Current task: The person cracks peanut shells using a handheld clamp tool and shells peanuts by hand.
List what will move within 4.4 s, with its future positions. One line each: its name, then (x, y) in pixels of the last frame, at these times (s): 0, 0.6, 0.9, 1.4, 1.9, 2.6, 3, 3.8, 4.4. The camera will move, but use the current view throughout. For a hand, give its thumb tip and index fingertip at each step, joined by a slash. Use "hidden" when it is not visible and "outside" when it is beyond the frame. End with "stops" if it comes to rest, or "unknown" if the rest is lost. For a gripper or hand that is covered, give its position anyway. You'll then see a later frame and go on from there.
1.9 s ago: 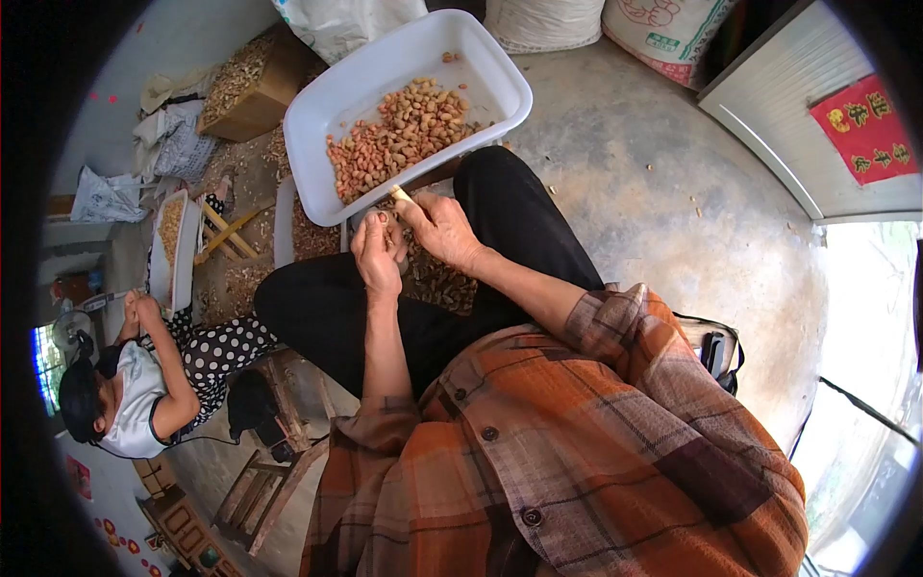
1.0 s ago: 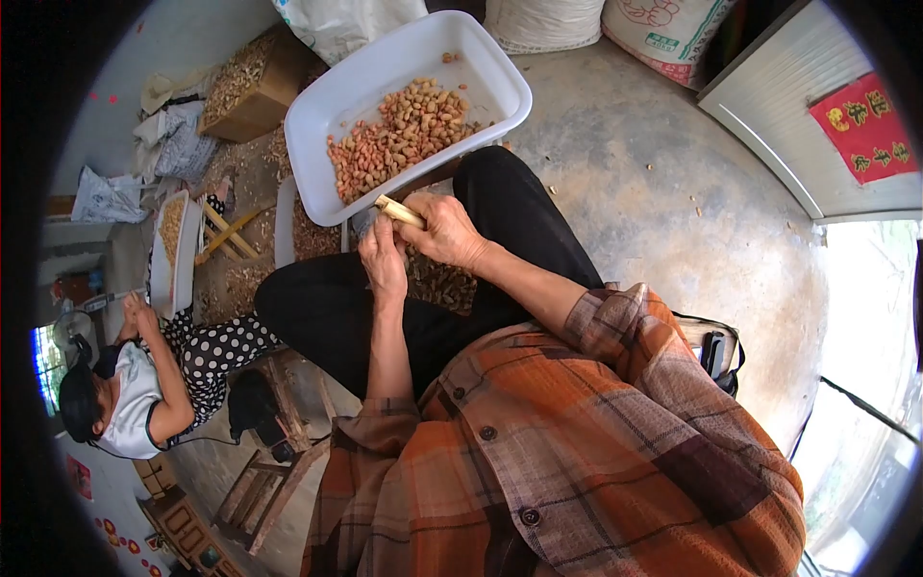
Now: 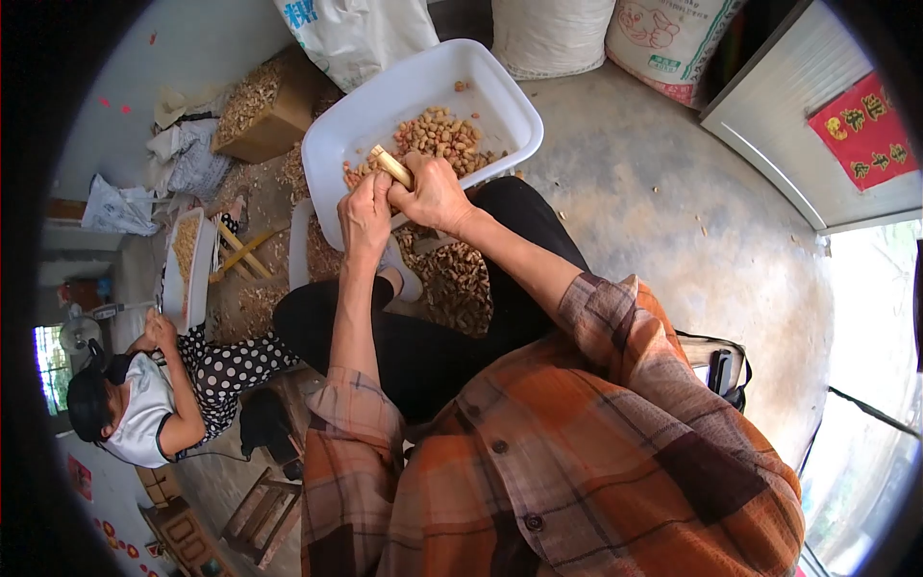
bamboo peanut clamp with red grip: (398, 172) (400, 164) (401, 161) (400, 163) (405, 165) (418, 202) (412, 199) (445, 198) (423, 216)
peanut pod: (388, 183) (388, 170) (388, 165) (388, 164) hidden hidden hidden hidden hidden
left hand: (385, 172)/(382, 181) (384, 159)/(382, 173) (386, 153)/(386, 162) (381, 153)/(384, 164) (364, 146)/(370, 168) (384, 205)/(400, 213) (393, 185)/(397, 199) (439, 145)/(448, 142) (379, 184)/(385, 174)
right hand: (395, 186)/(409, 181) (393, 173)/(398, 173) (387, 165)/(392, 172) (385, 161)/(388, 172) (395, 169)/(401, 180) (412, 205)/(422, 204) (414, 203)/(420, 206) (453, 188)/(441, 209) (428, 203)/(424, 227)

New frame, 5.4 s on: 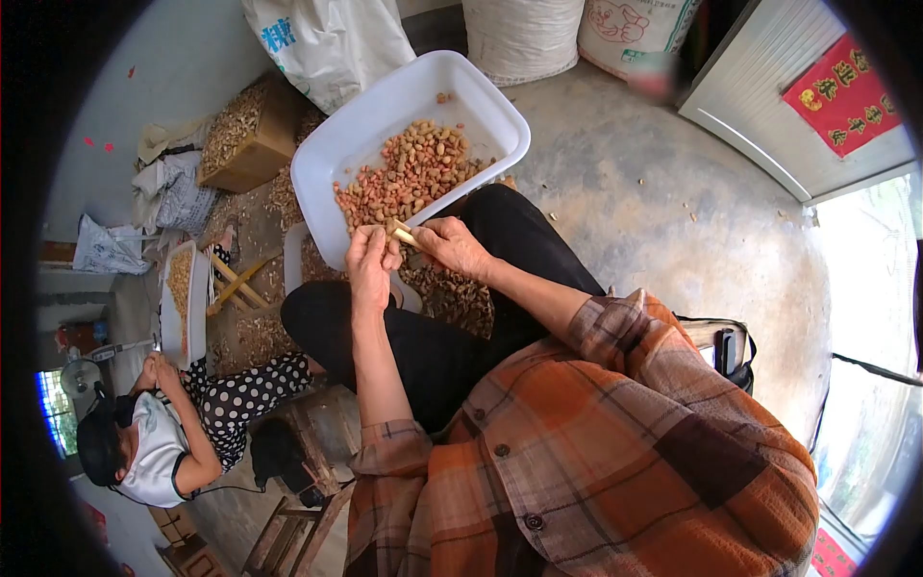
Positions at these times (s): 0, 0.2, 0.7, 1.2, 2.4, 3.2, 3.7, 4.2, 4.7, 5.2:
bamboo peanut clamp with red grip: (411, 239) (413, 240) (416, 235) (416, 238) (410, 236) (422, 220) (442, 235) (443, 238) (441, 238) (439, 229)
peanut pod: (392, 228) (397, 229) (401, 227) (402, 229) (394, 233) (401, 236) (414, 233) (416, 236) (413, 240) hidden
left hand: (378, 228)/(385, 234) (385, 228)/(390, 234) (390, 226)/(396, 234) (399, 231)/(408, 222) (378, 235)/(400, 247) (387, 236)/(410, 250) (398, 230)/(420, 242) (407, 235)/(423, 245) (401, 239)/(419, 251) (377, 241)/(401, 245)
right hand: (419, 233)/(422, 249) (422, 233)/(426, 251) (411, 237)/(425, 252) (411, 247)/(428, 249) (408, 239)/(416, 251) (407, 231)/(413, 235) (424, 223)/(424, 232) (424, 229)/(421, 234) (422, 233)/(417, 232) (418, 225)/(415, 221)

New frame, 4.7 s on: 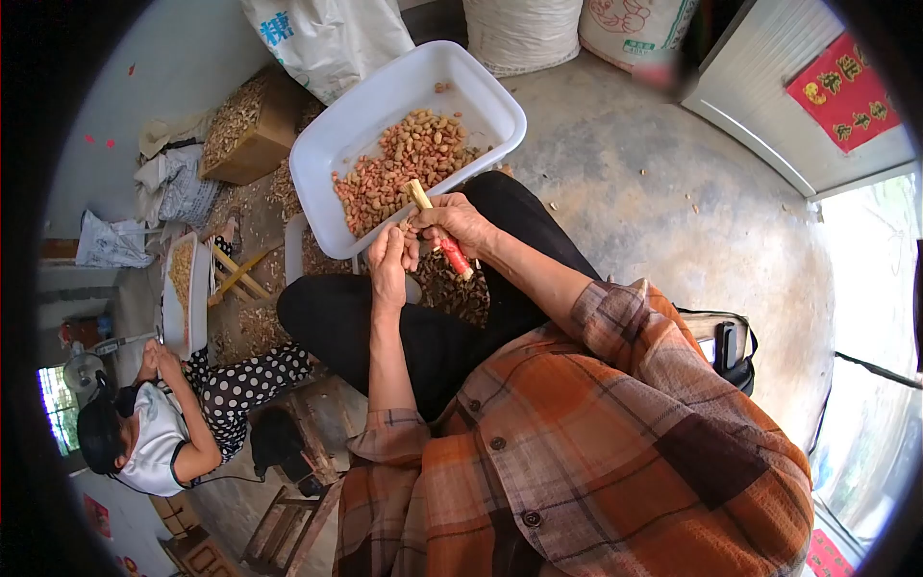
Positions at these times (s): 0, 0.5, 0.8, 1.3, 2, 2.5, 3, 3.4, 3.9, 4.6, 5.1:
bamboo peanut clamp with red grip: (434, 225) (432, 215) (424, 159) (394, 225) (394, 239) (393, 238) (396, 242) (398, 240) stops
peanut pod: hidden (379, 228) (375, 228) (367, 229) (373, 239) (373, 239) (376, 243) (381, 243) (386, 235) (388, 240) (394, 241)
left hand: (394, 225)/(413, 238) (370, 227)/(394, 232) (372, 229)/(391, 221) (363, 232)/(376, 218) (362, 239)/(376, 222) (366, 237)/(368, 229) (369, 238)/(372, 233) (375, 236)/(375, 233) (377, 235)/(383, 228) (379, 238)/(379, 236) (385, 237)/(385, 239)
right hand: (415, 219)/(411, 218) (410, 212)/(408, 208) (417, 176)/(426, 171) (403, 230)/(416, 227) (406, 248)/(414, 234) (406, 248)/(413, 233) (410, 250)/(422, 240) (405, 253)/(423, 242) (406, 250)/(423, 239) (407, 250)/(425, 243) (411, 253)/(430, 245)

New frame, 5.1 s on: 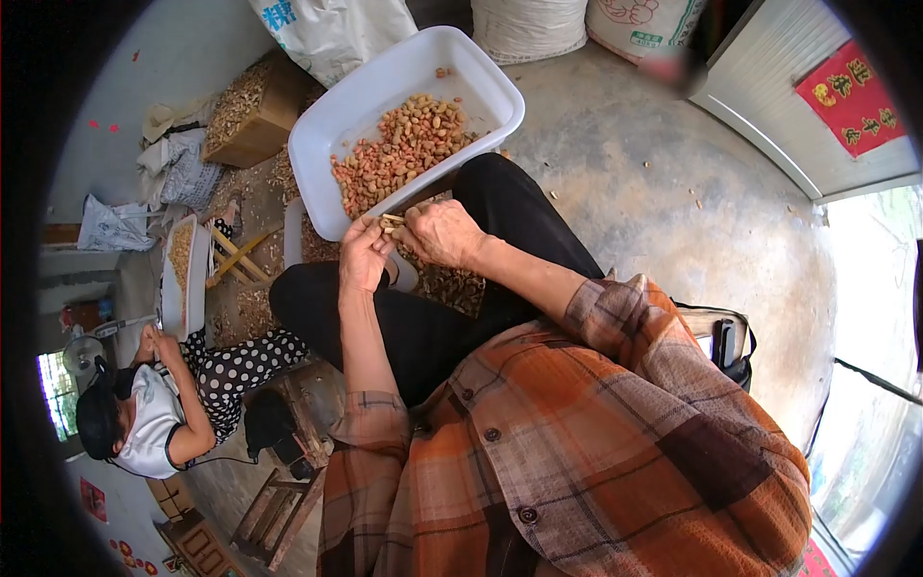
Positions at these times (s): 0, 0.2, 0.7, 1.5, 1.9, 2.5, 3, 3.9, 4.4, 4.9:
bamboo peanut clamp with red grip: (397, 222) (399, 221) (401, 224) (408, 232) (426, 241) (411, 213) (410, 210) (409, 215) (416, 207) (431, 216)
peanut pod: (387, 224) (389, 223) (391, 223) (398, 227) (394, 223) (398, 222) (398, 222) (398, 224) (402, 218) (403, 213)
left hand: (377, 219)/(378, 221) (380, 220)/(381, 221) (384, 217)/(389, 225) (389, 216)/(389, 226) (377, 213)/(396, 219) (385, 217)/(395, 213) (389, 213)/(403, 219) (385, 210)/(397, 209) (392, 210)/(400, 214) (390, 204)/(400, 205)
right hand: (403, 236)/(422, 228) (407, 234)/(424, 229) (409, 238)/(424, 231) (405, 232)/(427, 240) (406, 221)/(418, 244) (405, 225)/(417, 222) (399, 222)/(404, 225) (401, 224)/(408, 223) (406, 221)/(412, 222) (410, 201)/(410, 214)

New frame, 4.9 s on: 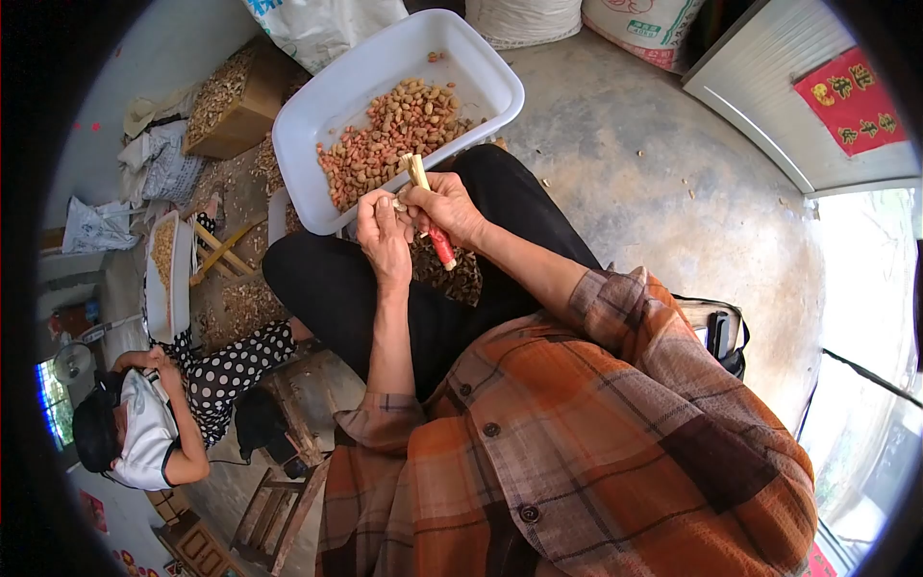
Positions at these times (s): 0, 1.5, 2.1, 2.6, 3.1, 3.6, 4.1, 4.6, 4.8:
bamboo peanut clamp with red grip: (428, 209) (426, 234) (397, 202) (401, 214) (406, 222) (405, 226) (404, 228) stops
peanut pod: hidden hidden hidden hidden hidden hidden hidden (301, 186) (282, 191)
left hand: (384, 198)/(395, 198) (362, 207)/(379, 211) (357, 201)/(368, 208) (353, 175)/(356, 174) (362, 180)/(364, 178) (366, 180)/(367, 183) (339, 178)/(341, 184) (293, 184)/(299, 182) (271, 194)/(275, 191)
right hand: (405, 194)/(406, 207) (404, 203)/(415, 219) (404, 204)/(411, 221) (403, 216)/(410, 225) (407, 225)/(416, 227) (407, 232)/(417, 232) stops

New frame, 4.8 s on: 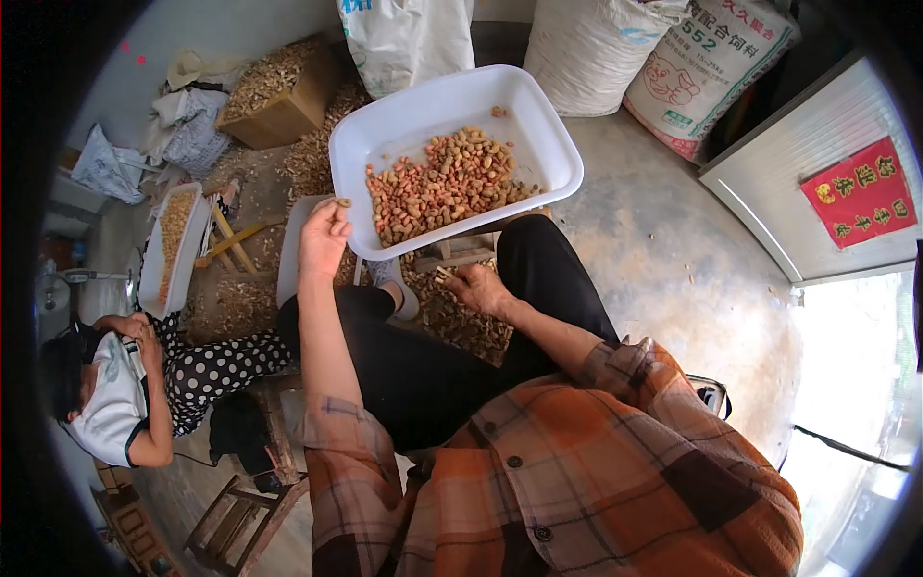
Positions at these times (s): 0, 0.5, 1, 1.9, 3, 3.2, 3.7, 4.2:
bamboo peanut clamp with red grip: (446, 276) (446, 275) (446, 278) (453, 260) (471, 254) (469, 256) (471, 251) (469, 246)
peanut pod: (343, 203) (275, 224) (269, 237) hidden hidden hidden hidden hidden
left hand: (331, 203)/(336, 202) (270, 224)/(272, 222) (263, 239)/(266, 236) (330, 229)/(345, 221) (492, 142)/(483, 125) (514, 180)/(518, 163) (443, 170)/(443, 176) (476, 182)/(481, 177)
right hand: (449, 281)/(458, 286) (450, 282)/(458, 285) (450, 283)/(460, 285) (456, 266)/(458, 273) (478, 258)/(480, 264) (475, 260)/(480, 266) (479, 256)/(479, 266) (476, 250)/(478, 256)

